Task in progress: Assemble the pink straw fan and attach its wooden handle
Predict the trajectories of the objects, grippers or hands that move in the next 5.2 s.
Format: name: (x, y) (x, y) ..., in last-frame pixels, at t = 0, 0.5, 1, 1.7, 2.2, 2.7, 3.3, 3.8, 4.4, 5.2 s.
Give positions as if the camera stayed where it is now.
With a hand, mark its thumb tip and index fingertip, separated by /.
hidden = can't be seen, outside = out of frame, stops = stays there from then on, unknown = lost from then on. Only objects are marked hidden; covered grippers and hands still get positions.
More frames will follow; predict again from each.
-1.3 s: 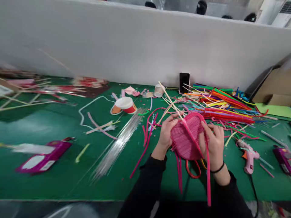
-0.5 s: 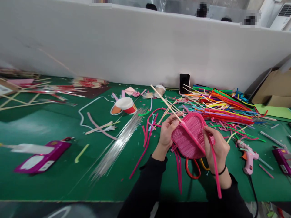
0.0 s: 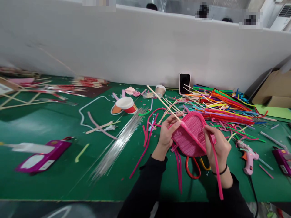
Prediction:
left hand: (181, 122)/(181, 115) (181, 122)/(181, 116) (181, 123)/(181, 114) (176, 118)/(176, 113) (176, 119)/(176, 113) (176, 119)/(177, 114) stops
right hand: (207, 131)/(204, 127) (207, 130)/(204, 127) (205, 132)/(202, 128) (209, 143)/(207, 143) (210, 139)/(209, 139) (210, 137)/(209, 137) (210, 135)/(210, 135) (220, 148)/(220, 146) (221, 144)/(221, 143) (219, 142)/(218, 141)

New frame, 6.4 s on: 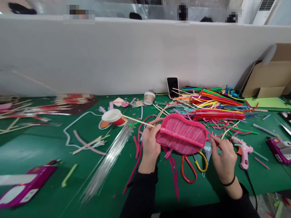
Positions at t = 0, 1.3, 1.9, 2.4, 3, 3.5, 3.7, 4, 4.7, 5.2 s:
pink straw fan with wooden handle: (182, 134) (182, 131) (182, 132) (182, 132) (182, 131) (184, 132) (192, 134) (201, 134) (189, 136) (189, 137)
left hand: (161, 124)/(160, 120) (155, 130)/(157, 125) (156, 130)/(155, 121) (158, 129)/(154, 117) (158, 128)/(157, 117) (158, 123)/(158, 118) (165, 127)/(166, 122) (159, 174)/(164, 164) (188, 113)/(188, 104) (188, 122)/(191, 103)
right hand: (212, 141)/(210, 138) (209, 136)/(209, 130) (210, 140)/(209, 130) (208, 139)/(207, 130) (211, 137)/(209, 135) (208, 149)/(210, 137) (204, 143)/(205, 137) (214, 133)/(213, 129) (201, 125)/(207, 108) (209, 116)/(213, 104)

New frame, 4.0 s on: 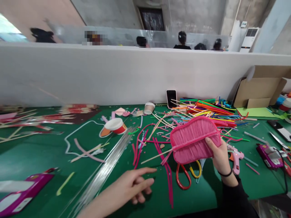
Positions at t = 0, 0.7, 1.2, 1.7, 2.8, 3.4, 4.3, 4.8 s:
pink straw fan with wooden handle: (195, 140) (184, 142) (184, 143) (181, 142) (179, 141) stops
left hand: (155, 178)/(160, 169) (183, 121)/(184, 113) (183, 128)/(186, 112) (183, 128)/(187, 113) (187, 123)/(186, 113) (189, 123)/(186, 113) (188, 123)/(184, 113) (186, 122)/(184, 113)
right hand: (206, 138)/(206, 136) (194, 132)/(201, 116) (202, 123)/(205, 113) (199, 124)/(199, 125) (199, 130)/(189, 123) (199, 130)/(188, 123) (201, 129)/(198, 126) (199, 132)/(192, 126)

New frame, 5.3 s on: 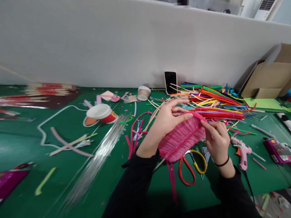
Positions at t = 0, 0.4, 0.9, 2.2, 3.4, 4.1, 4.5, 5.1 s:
pink straw fan with wooden handle: (182, 137) (183, 137) (183, 136) (184, 138) (185, 142) stops
left hand: (195, 114)/(189, 102) (195, 115)/(191, 102) (195, 115)/(191, 102) (196, 117)/(194, 102) (197, 119)/(195, 103) (198, 120)/(196, 104) (198, 120)/(196, 104) (197, 124)/(198, 106)
right hand: (207, 128)/(200, 121) (209, 127)/(200, 120) (208, 127)/(200, 120) (212, 127)/(209, 121) (206, 124)/(202, 124) (203, 123)/(201, 120) stops

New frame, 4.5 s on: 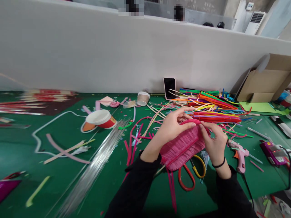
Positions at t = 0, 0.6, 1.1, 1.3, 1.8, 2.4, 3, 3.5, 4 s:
pink straw fan with wooden handle: (183, 146) (184, 147) (187, 148) (187, 149) (193, 142) (195, 145) (195, 145) (198, 148) (202, 132)
left hand: (196, 124)/(195, 109) (196, 127)/(196, 111) (198, 134)/(199, 110) (199, 135)/(199, 110) (194, 137)/(195, 118) (198, 143)/(202, 122) (198, 144)/(202, 122) (193, 140)/(196, 119) (174, 122)/(170, 110)
right hand: (201, 126)/(200, 125) (200, 127)/(200, 123) (196, 126)/(196, 120) (196, 127)/(195, 123) (209, 127)/(209, 126) (202, 130)/(202, 130) (200, 130)/(203, 131) (204, 131)/(208, 135) (222, 123)/(220, 127)

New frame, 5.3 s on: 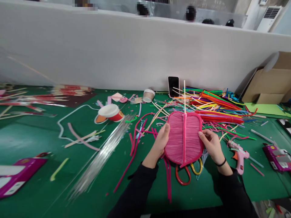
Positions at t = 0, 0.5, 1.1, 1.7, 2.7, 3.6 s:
pink straw fan with wooden handle: (184, 139) (183, 139) (184, 144) (183, 148) (186, 153) (186, 152)
left hand: (168, 122)/(176, 120) (171, 123)/(177, 120) (174, 126)/(180, 122) (177, 131)/(184, 125) (182, 137)/(188, 128) (181, 138)/(187, 126)
right hand: (198, 132)/(199, 136) (197, 134)/(197, 135) (200, 134)/(200, 137) (203, 131)/(202, 138) (200, 133)/(200, 132) (204, 134)/(197, 128)

